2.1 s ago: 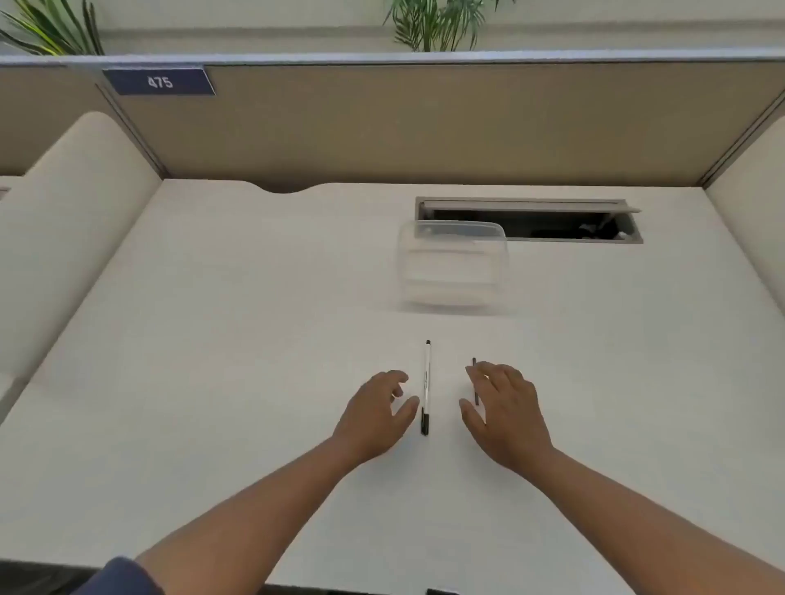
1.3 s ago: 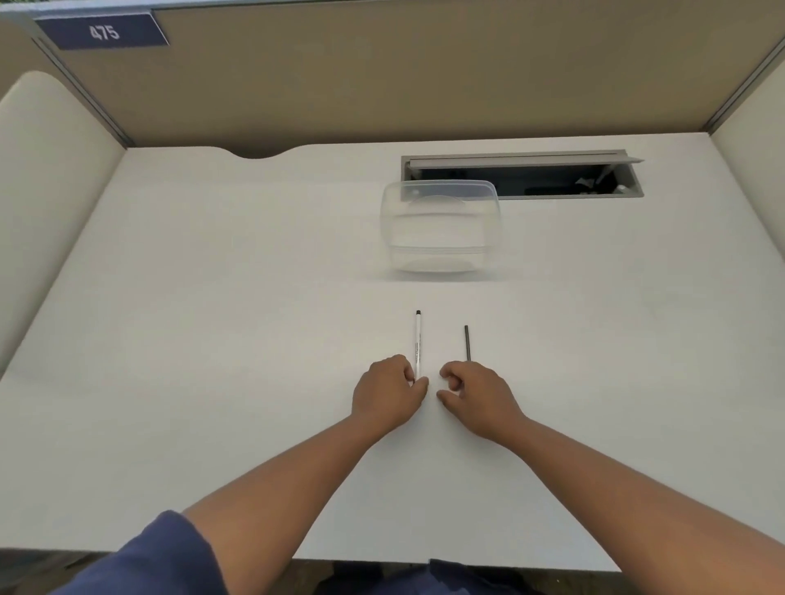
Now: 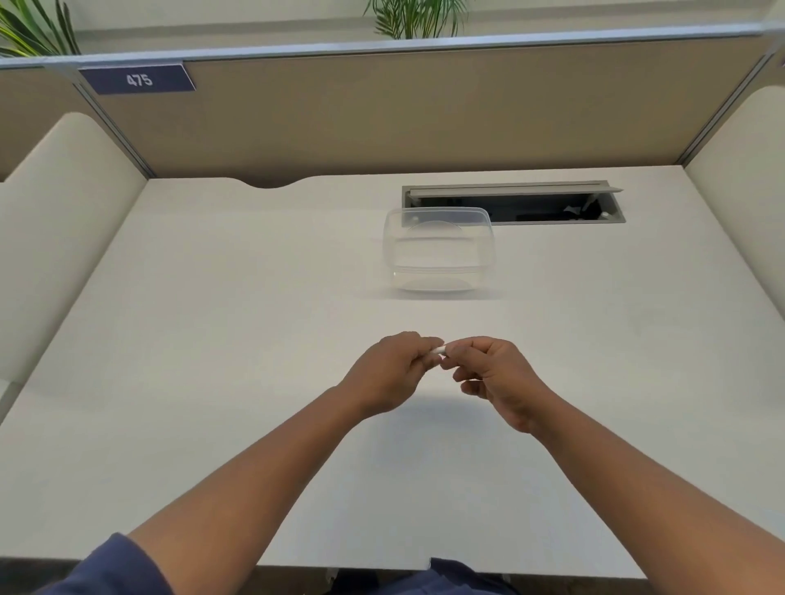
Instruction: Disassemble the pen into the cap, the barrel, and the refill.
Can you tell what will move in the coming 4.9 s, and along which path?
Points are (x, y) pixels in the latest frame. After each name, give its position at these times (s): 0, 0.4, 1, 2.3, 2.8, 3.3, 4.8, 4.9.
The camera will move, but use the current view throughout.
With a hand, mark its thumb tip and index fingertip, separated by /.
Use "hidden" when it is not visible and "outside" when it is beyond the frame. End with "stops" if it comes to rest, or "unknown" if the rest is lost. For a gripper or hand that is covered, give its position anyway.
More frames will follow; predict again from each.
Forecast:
white pen barrel with black cap: (423, 357) (396, 353) (396, 355) (391, 350) (391, 351) (392, 336) stops
left hand: (434, 353)/(441, 358) (435, 354)/(440, 352) (430, 370)/(436, 368) (432, 366)/(430, 377) (432, 361)/(433, 375) (430, 353)/(431, 361) (435, 355)/(427, 370) (434, 352)/(424, 365)
right hand: (450, 348)/(443, 357) (451, 351)/(447, 368) (449, 380)/(444, 395) (444, 371)/(448, 401) (450, 365)/(459, 381) (446, 358)/(454, 388) (449, 358)/(461, 379) (447, 357)/(456, 382)

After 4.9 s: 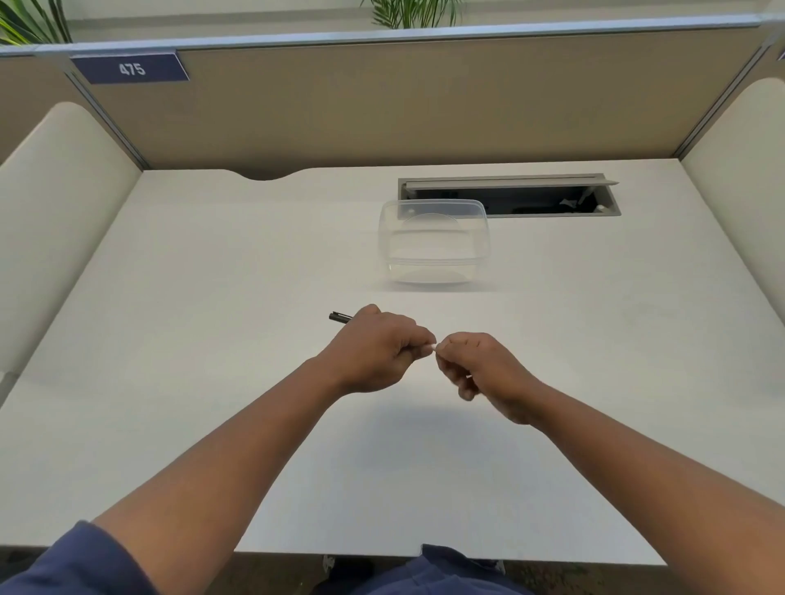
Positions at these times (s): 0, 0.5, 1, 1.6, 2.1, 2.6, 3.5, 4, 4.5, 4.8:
white pen barrel with black cap: (384, 331) (386, 335) (385, 332) (382, 350) (383, 352) (390, 344) (388, 345) (386, 354) (382, 357) (380, 358)
left hand: (427, 342)/(418, 356) (429, 349)/(432, 360) (425, 346)/(426, 352) (427, 356)/(429, 367) (429, 357)/(428, 368) (433, 356)/(435, 355) (442, 355)/(444, 363) (436, 365)/(441, 379) (437, 363)/(438, 373) (435, 362)/(434, 372)
right hand: (440, 347)/(449, 372) (444, 350)/(453, 375) (442, 348)/(443, 370) (441, 353)/(440, 376) (443, 360)/(450, 376) (447, 353)/(448, 380) (447, 349)/(450, 382) (448, 365)/(448, 382) (448, 361)/(447, 383) (447, 368)/(447, 375)

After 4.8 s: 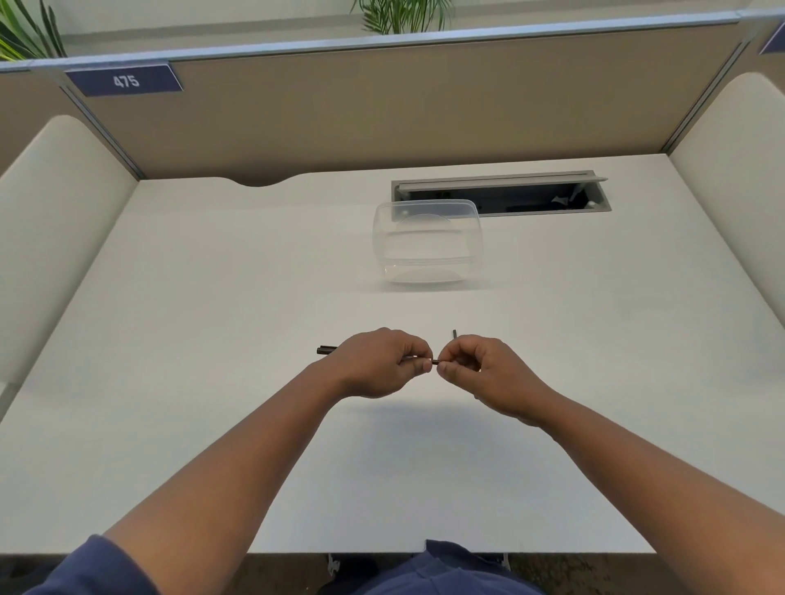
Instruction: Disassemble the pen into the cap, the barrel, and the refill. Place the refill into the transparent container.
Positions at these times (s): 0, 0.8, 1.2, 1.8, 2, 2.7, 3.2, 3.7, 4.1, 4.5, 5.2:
white pen barrel with black cap: (375, 356) (382, 353) (386, 351) (386, 352) (386, 352) (392, 354) (414, 339) (404, 334) (421, 340) (446, 331) (442, 330)
short black pen end cap: (437, 362) (484, 340) (485, 338) (484, 340) (484, 341) hidden hidden hidden hidden hidden hidden
left hand: (429, 358)/(429, 369) (427, 349)/(420, 364) (428, 344)/(417, 359) (425, 345)/(425, 358) (426, 346)/(425, 359) (419, 351)/(434, 359) (394, 335)/(384, 308) (383, 313)/(366, 295) (426, 315)/(410, 289) (408, 372)/(390, 329) (390, 352)/(381, 326)
right hand: (441, 364)/(441, 371) (489, 353)/(489, 356) (490, 352)/(488, 355) (488, 355)/(491, 358) (486, 356)/(490, 355) (436, 344)/(437, 354) (456, 343)/(455, 343) (440, 357)/(442, 354) (422, 352)/(421, 344) (442, 343)/(438, 337) (438, 340)/(436, 337)

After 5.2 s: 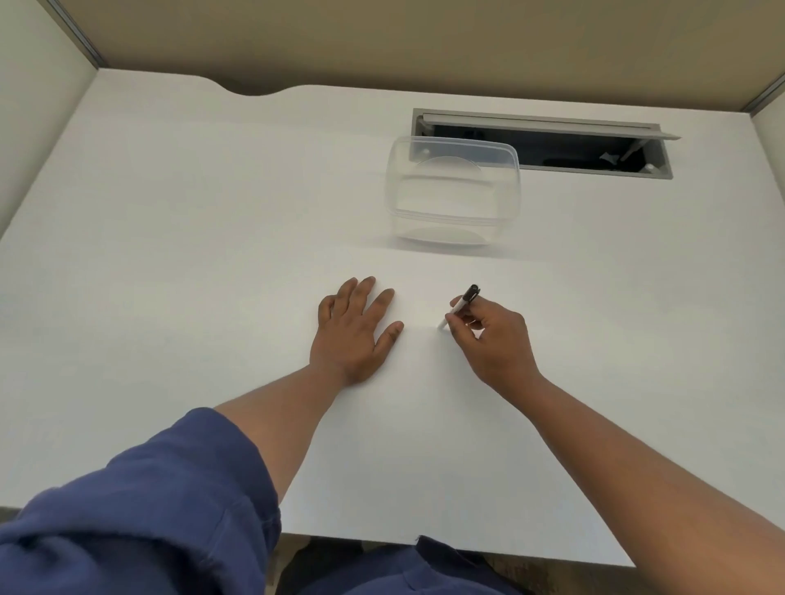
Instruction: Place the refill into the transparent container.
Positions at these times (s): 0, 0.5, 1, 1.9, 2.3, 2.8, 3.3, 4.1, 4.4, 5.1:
white pen barrel with black cap: (460, 307) (460, 311) (471, 303) (465, 307) (460, 303) (443, 306) (412, 308) (374, 308) (368, 297) (402, 303)
thin dark pen refill: hidden hidden hidden hidden hidden hidden (425, 353) (433, 356) (442, 346) (478, 247)
left hand: (393, 322)/(385, 289) (393, 321)/(385, 288) (393, 322)/(385, 289) (394, 322)/(385, 288) (394, 324)/(386, 289) (430, 342)/(432, 310) (424, 338)/(423, 333) (409, 332)/(400, 322) (395, 324)/(390, 321) (368, 309)/(378, 305)
right hand: (454, 318)/(451, 313) (455, 319)/(454, 319) (462, 316)/(458, 317) (455, 314)/(456, 318) (451, 314)/(451, 315) (435, 319)/(439, 322) (440, 353)/(441, 340) (442, 363)/(434, 355) (456, 357)/(446, 353) (490, 255)/(482, 247)

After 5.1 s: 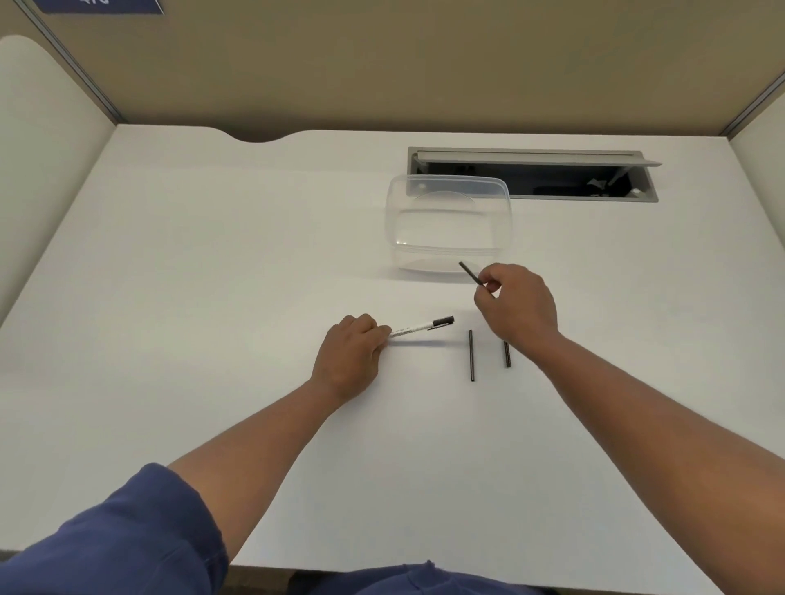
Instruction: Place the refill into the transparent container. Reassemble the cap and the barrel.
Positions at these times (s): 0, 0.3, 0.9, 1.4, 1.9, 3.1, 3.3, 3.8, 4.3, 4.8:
white pen barrel with black cap: (405, 332) (411, 325) (411, 326) (411, 326) (409, 325) (444, 340) (443, 354) (414, 356) (422, 370) (414, 358)
thin dark pen refill: (475, 277) (457, 240) (441, 242) (437, 249) stops
left hand: (373, 340)/(382, 336) (376, 332)/(392, 317) (377, 331)/(394, 315) (377, 331)/(394, 314) (380, 329)/(395, 316) (430, 375)/(442, 376) (405, 367)/(416, 333) (398, 358)/(410, 353) (427, 371)/(429, 363) (418, 359)/(422, 362)
right hand: (487, 285)/(479, 277) (473, 240)/(464, 244) (461, 237)/(452, 243) (452, 247)/(447, 247) (454, 224)/(443, 219) (438, 352)/(440, 351) (438, 357)/(440, 356) (434, 365)/(433, 367) (443, 365)/(441, 365) (465, 341)/(471, 357)

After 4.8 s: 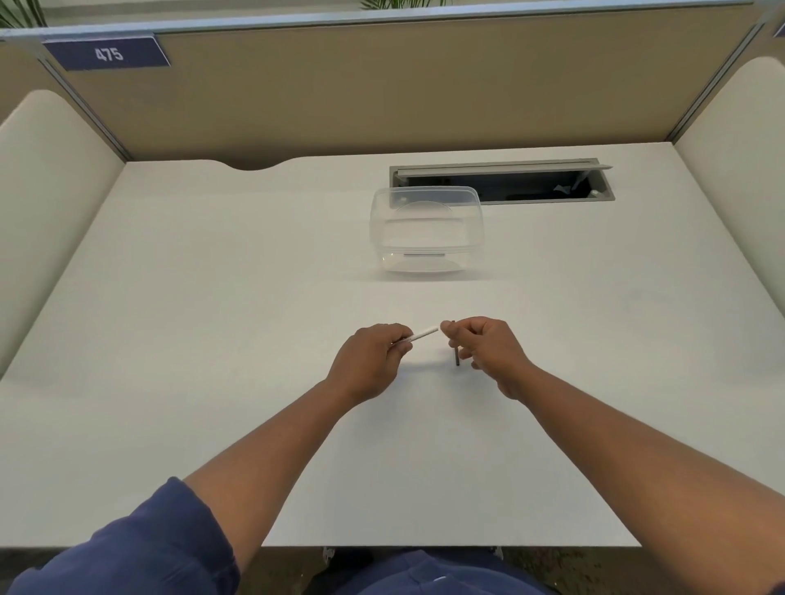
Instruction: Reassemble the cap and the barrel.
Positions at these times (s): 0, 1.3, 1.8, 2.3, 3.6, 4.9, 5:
thin dark pen refill: (456, 347) (448, 316) (442, 291) (443, 288) hidden hidden hidden
right hand: (445, 323)/(453, 340) (452, 326)/(454, 331) (442, 297)/(439, 303) (444, 293)/(441, 299) (439, 316)/(431, 307) (494, 353)/(493, 355) (494, 354)/(493, 356)

